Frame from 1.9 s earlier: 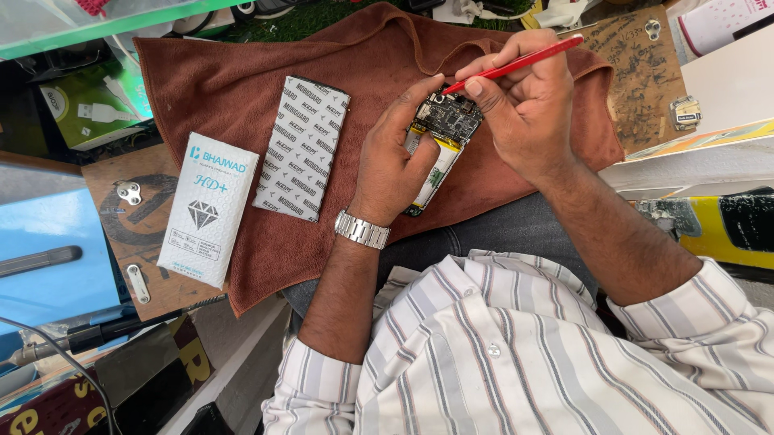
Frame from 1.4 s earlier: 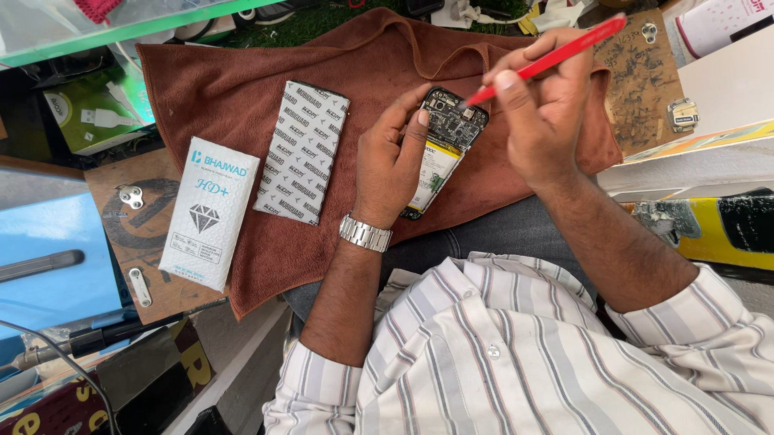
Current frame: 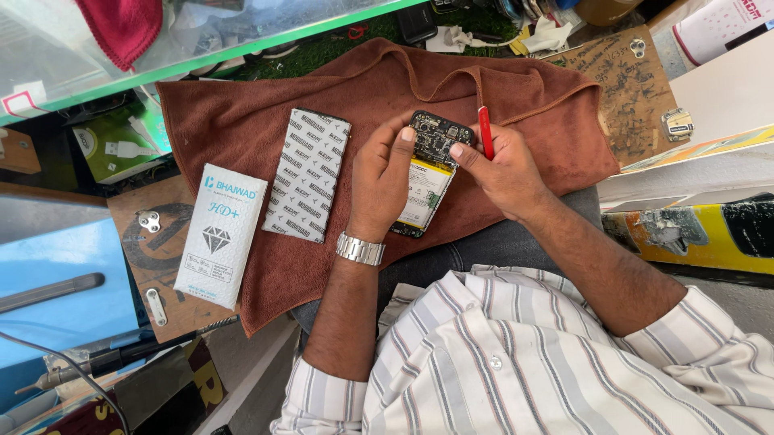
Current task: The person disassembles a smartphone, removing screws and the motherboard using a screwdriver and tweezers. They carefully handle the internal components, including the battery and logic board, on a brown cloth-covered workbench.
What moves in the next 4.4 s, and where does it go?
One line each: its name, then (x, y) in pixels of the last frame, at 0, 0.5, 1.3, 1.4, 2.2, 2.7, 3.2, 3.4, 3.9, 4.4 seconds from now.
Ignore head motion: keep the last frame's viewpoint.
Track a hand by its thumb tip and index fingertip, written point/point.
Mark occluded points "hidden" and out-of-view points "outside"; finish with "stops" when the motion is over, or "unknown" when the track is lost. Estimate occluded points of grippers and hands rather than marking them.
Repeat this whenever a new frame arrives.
opened smartphone with exposed circuit board: (427, 173) (436, 168) (437, 169) (436, 170) (433, 168) (435, 172) (439, 170) (438, 171) (440, 174) (407, 210)
red tweezers: (486, 135) (494, 127) (494, 127) (493, 128) (522, 128) (513, 116) (512, 119) (503, 117) (508, 127) (508, 133)
left hand: (411, 132)/(420, 122) (412, 139)/(427, 126) (414, 143)/(426, 129) (414, 143)/(426, 129) (411, 139)/(424, 130) (413, 139)/(427, 129) (417, 134)/(428, 129) (421, 135)/(430, 130) (424, 136)/(431, 134) (418, 169)/(416, 170)
right hand: (454, 149)/(445, 145) (465, 140)/(455, 135) (467, 141)/(459, 137) (467, 138)/(459, 136) (479, 140)/(478, 128) (471, 125)/(477, 133) (468, 125)/(479, 127) (469, 125)/(481, 127) (469, 139)/(465, 133) (526, 101)/(485, 129)

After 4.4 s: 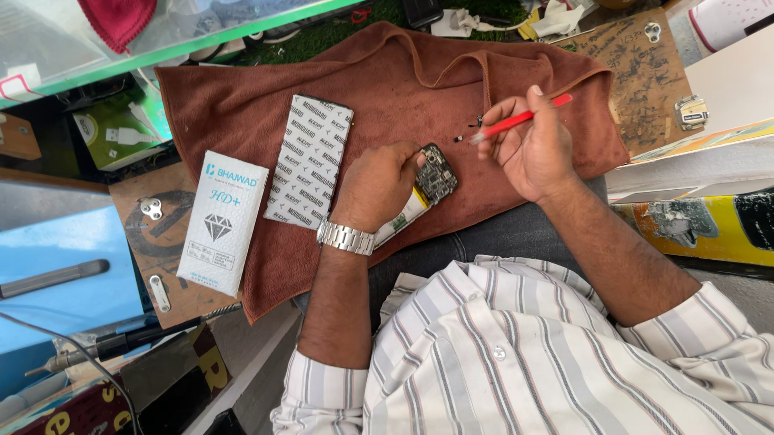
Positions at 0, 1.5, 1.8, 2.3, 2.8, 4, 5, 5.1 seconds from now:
opened smartphone with exposed circuit board: (411, 199) (412, 199) (413, 198) (412, 200) (412, 200) (402, 176) (418, 147) (423, 144)
red tweezers: (518, 120) (475, 111) (477, 113) (487, 119) (488, 121) (438, 166) (567, 109) (526, 123)
left hand: (423, 157)/(421, 158) (413, 162)/(412, 158) (414, 163)/(411, 158) (414, 173)/(414, 158) (413, 177)/(414, 156) (418, 209)/(388, 129) (417, 125)/(400, 103) (423, 123)/(412, 103)
right hand: (537, 86)/(493, 115) (449, 126)/(451, 128) (449, 127)/(453, 125) (463, 126)/(464, 125) (461, 128)/(463, 128) (432, 181)/(407, 136) (566, 93)/(542, 91) (519, 116)/(502, 109)

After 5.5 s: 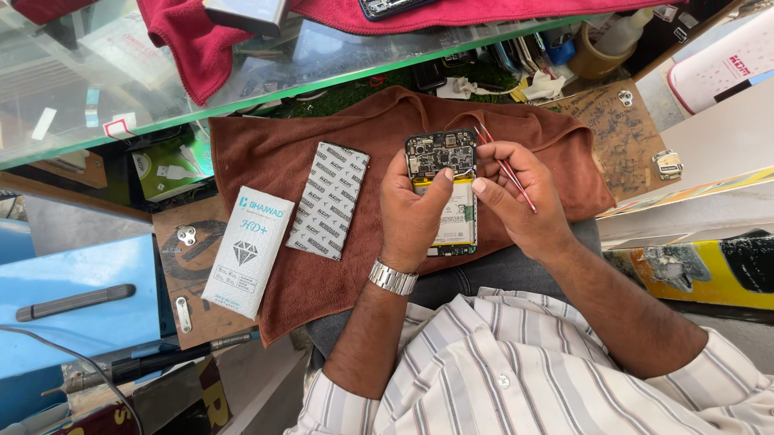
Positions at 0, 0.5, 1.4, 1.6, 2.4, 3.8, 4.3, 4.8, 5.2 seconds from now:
opened smartphone with exposed circuit board: (444, 193) (454, 191) (466, 189) (468, 192) (478, 194) (485, 196) (483, 198) (479, 202) (481, 206)
red tweezers: (505, 167) (514, 175) (528, 164) (563, 165) (541, 177) (539, 180) (535, 185) (530, 189) (537, 189)
left hand: (450, 171)/(445, 155) (460, 172)/(452, 154) (476, 172)/(463, 151) (472, 170)/(467, 149) (489, 181)/(480, 149) (494, 181)/(485, 148) (491, 180)/(485, 151) (493, 180)/(482, 160) (494, 180)/(483, 164)
right hand: (479, 186)/(478, 155) (485, 180)/(478, 158) (501, 175)/(496, 155) (523, 174)/(524, 161) (507, 188)/(515, 178) (515, 179)/(506, 163) (512, 179)/(498, 164) (503, 187)/(493, 172) (517, 186)/(502, 171)

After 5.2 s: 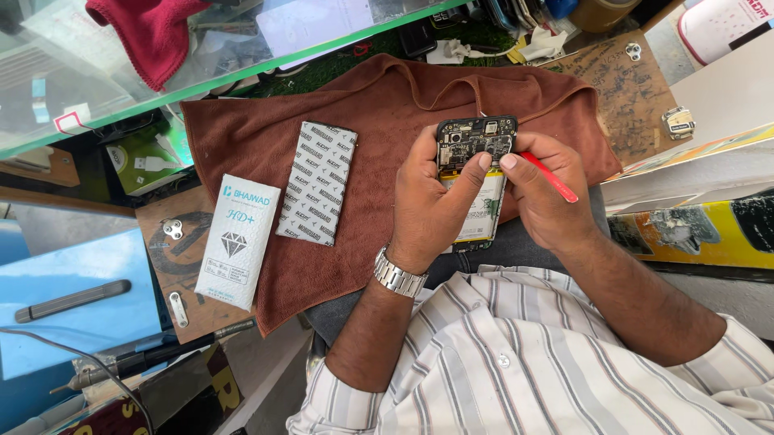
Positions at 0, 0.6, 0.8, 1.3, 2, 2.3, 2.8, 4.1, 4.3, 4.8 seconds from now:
opened smartphone with exposed circuit board: (473, 184) (475, 187) (475, 186) (458, 181) (461, 184) (462, 183) (463, 187) (477, 201) stops
red tweezers: (532, 162) (539, 165) (543, 168) hidden hidden hidden (619, 149) (622, 163) (621, 167) (614, 151)
left hand: (486, 156)/(473, 137) (489, 159)/(476, 143) (488, 158)/(475, 141) (467, 144)/(457, 135) (468, 149)/(458, 139) (472, 149)/(460, 137) (479, 146)/(442, 109) (498, 165)/(462, 126) (498, 166)/(463, 128) (503, 166)/(463, 136)
right hand: (510, 160)/(495, 144) (515, 155)/(499, 151) (517, 154)/(499, 151) outside outside outside (611, 140)/(601, 119) (566, 172)/(581, 156) (566, 171)/(581, 156) (583, 145)/(586, 140)

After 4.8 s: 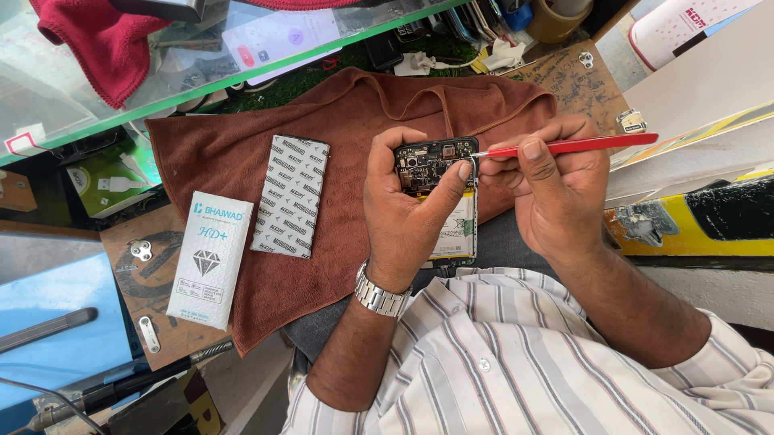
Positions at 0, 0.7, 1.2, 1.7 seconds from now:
right hand: (536, 143)/(540, 139) (521, 159)/(534, 146) stops

